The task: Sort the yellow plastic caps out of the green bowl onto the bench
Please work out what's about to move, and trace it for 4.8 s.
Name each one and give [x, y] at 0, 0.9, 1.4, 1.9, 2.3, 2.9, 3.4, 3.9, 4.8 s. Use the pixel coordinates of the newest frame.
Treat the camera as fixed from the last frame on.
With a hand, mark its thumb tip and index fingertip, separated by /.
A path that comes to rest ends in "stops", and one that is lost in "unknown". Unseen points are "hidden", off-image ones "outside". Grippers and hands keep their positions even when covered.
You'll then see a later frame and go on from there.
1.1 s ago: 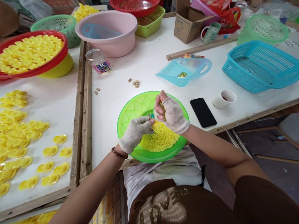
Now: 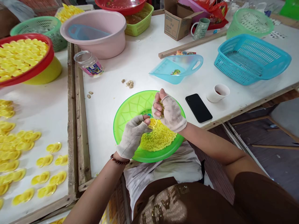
yellow plastic cap: [152, 123] [116, 121] hidden hidden hidden hidden hidden hidden hidden
yellow plastic cap: hidden hidden hidden hidden [153, 119] [149, 123] [146, 121] [145, 124] [138, 124]
left hand: [152, 120]/[150, 119] [111, 120]/[113, 121] [28, 148]/[22, 156] unknown
right hand: [162, 83]/[158, 100] [155, 137]/[158, 140] [151, 140]/[151, 141] [144, 118]/[151, 124] [158, 92]/[160, 102] [152, 90]/[155, 104] [146, 128]/[145, 119] [144, 129]/[144, 124] [149, 118]/[146, 117]

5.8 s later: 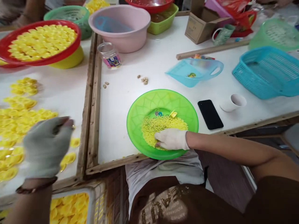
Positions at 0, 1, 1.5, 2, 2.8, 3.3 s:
yellow plastic cap: [173, 114] [164, 121] [157, 115] [156, 119] [111, 116] hidden
left hand: [78, 121]/[81, 120] [166, 120]/[164, 121] [155, 115]/[156, 117] [154, 118]/[154, 118] [117, 114]/[121, 113] [23, 137]/[26, 138]
right hand: [156, 145]/[158, 142] [171, 89]/[168, 101] [161, 122]/[167, 115] [161, 119]/[160, 116] [161, 125]/[159, 118] [157, 127]/[155, 122]

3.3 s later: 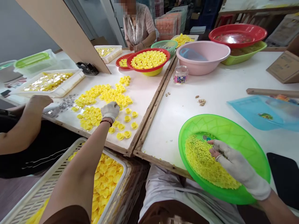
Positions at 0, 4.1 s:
left hand: [118, 108]/[118, 109] [102, 205]/[108, 212]

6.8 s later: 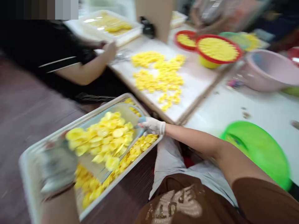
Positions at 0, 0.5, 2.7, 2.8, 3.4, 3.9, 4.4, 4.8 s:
translucent blue plastic scoop: [105, 138] [236, 99] outside stops
yellow plastic cap: hidden hidden hidden hidden hidden [259, 150] [262, 154] [264, 155]
right hand: [135, 127]/[137, 125] outside outside outside [225, 147]/[221, 143] outside/[286, 150] outside/[295, 150] outside/[289, 149]

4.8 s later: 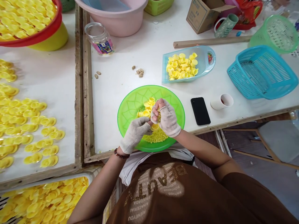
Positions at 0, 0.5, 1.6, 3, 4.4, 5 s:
yellow plastic cap: [155, 126] [151, 121] [147, 124] hidden [66, 151] [66, 151]
yellow plastic cap: hidden hidden hidden hidden [150, 123] [132, 122]
left hand: [155, 122]/[154, 125] [150, 118]/[147, 117] [148, 120]/[148, 120] [68, 139]/[70, 138] [146, 125]/[148, 118] [125, 123]/[126, 122]
right hand: [161, 97]/[158, 109] [158, 124]/[159, 128] [157, 125]/[153, 129] [145, 139]/[147, 136] [160, 98]/[160, 110] [151, 120]/[154, 126]

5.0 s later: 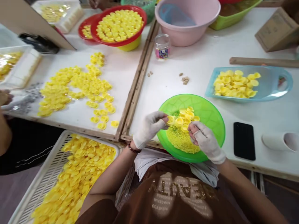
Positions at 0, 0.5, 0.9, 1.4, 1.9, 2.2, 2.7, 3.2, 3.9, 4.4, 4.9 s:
yellow plastic cap: [171, 120] [138, 109] [121, 103] stops
yellow plastic cap: hidden hidden hidden hidden [188, 131] [188, 131] [184, 126] [186, 129] hidden hidden hidden
right hand: [189, 126]/[189, 132] [181, 132]/[183, 138] [185, 127]/[186, 133] [176, 137]/[179, 142] [208, 106]/[199, 116] [209, 107]/[201, 119] [190, 130]/[193, 132] [193, 127]/[188, 126] [123, 104]/[118, 106] [120, 100]/[116, 102] unknown

